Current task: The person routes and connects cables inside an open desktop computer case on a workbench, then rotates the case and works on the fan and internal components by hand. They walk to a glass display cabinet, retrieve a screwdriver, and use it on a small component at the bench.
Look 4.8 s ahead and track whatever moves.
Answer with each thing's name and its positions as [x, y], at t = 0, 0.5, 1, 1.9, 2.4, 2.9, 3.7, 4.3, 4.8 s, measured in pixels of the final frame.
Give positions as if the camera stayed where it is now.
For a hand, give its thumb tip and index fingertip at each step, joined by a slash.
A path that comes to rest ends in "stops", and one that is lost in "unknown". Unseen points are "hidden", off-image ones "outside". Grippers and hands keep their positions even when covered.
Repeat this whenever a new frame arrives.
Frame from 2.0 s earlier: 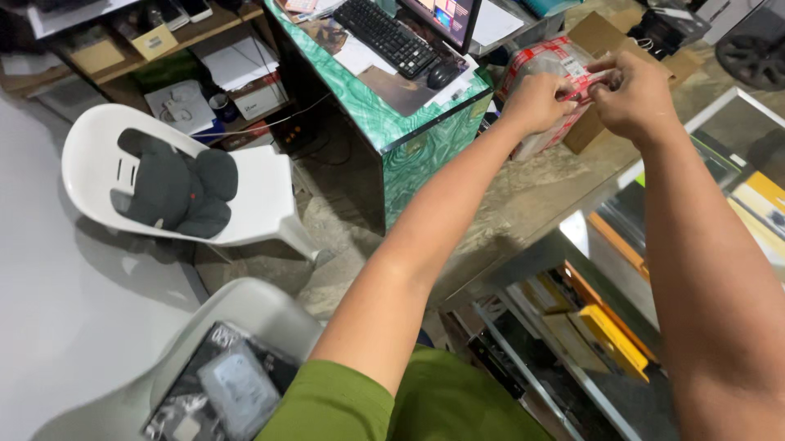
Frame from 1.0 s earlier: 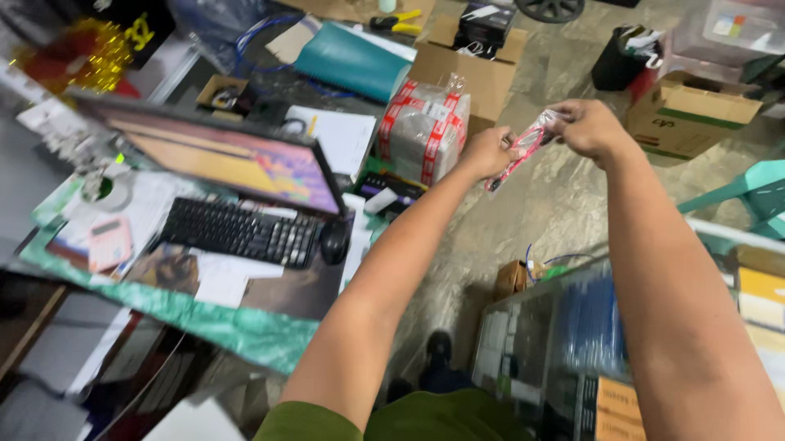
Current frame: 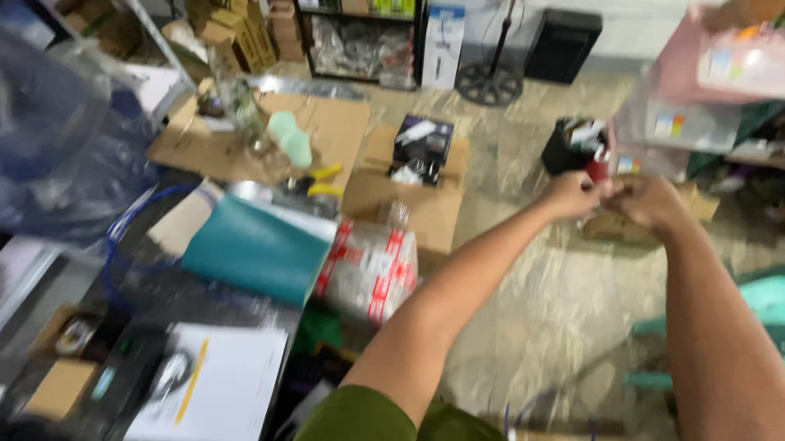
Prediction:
red SATA cable: [606, 192] [658, 151] outside outside outside outside outside outside outside
small clear plastic bag: [610, 191] [676, 126] outside outside outside outside outside outside outside
left hand: [634, 180]/[605, 185] [685, 132]/[679, 139] outside outside outside outside outside outside outside
right hand: [599, 199]/[603, 193] [663, 143]/[666, 145] outside outside outside outside outside outside outside

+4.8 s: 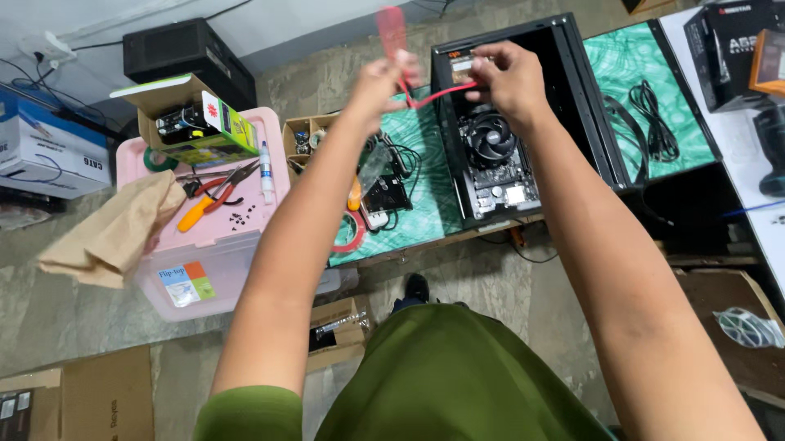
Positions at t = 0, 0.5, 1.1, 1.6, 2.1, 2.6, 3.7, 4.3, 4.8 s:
red SATA cable: [411, 92] [342, 40] [337, 111] [348, 107] [380, 148] hidden [317, 108] [305, 107] [326, 104]
orange-handled screwdriver: [355, 190] [355, 190] [355, 190] [355, 190] [355, 190] [353, 177] [321, 133] [316, 132] [321, 136]
left hand: [413, 57]/[421, 65] [354, 35]/[354, 41] [317, 77]/[324, 69] [317, 138]/[315, 147] [361, 187]/[334, 174] [359, 188]/[328, 180] [324, 142]/[328, 137] [312, 102]/[322, 112] [341, 124]/[345, 127]
right hand: [472, 63]/[470, 56] [369, 81]/[379, 72] [357, 117]/[363, 134] [326, 92]/[320, 98] [345, 102]/[353, 125] [358, 129]/[366, 144] [334, 117]/[333, 130] [335, 123]/[337, 137] [336, 112]/[335, 124]

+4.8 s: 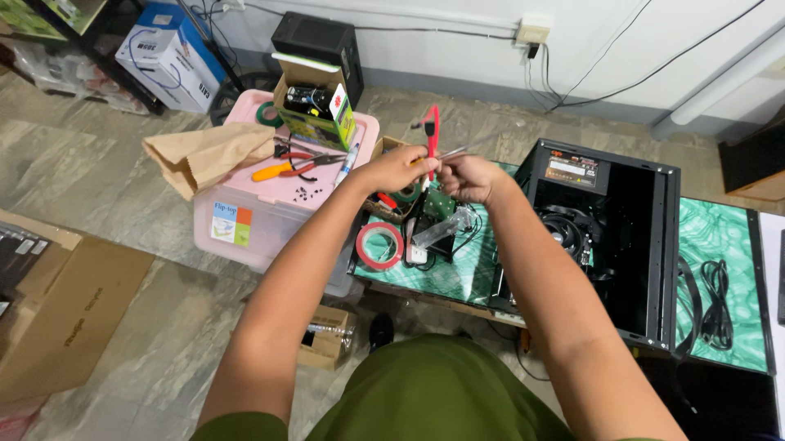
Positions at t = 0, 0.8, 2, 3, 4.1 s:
red SATA cable: [432, 141] [418, 141] [404, 141] [416, 144] [408, 132]
orange-handled screwdriver: [415, 164] [357, 146] [390, 154] [399, 159] [394, 145]
left hand: [437, 163]/[437, 166] [394, 154]/[403, 142] [395, 130]/[399, 146] [414, 141]/[414, 134] [401, 121]/[405, 130]
right hand: [436, 151]/[430, 161] [446, 138]/[438, 137] [417, 155]/[419, 154] [431, 156]/[423, 172] [425, 150]/[427, 137]

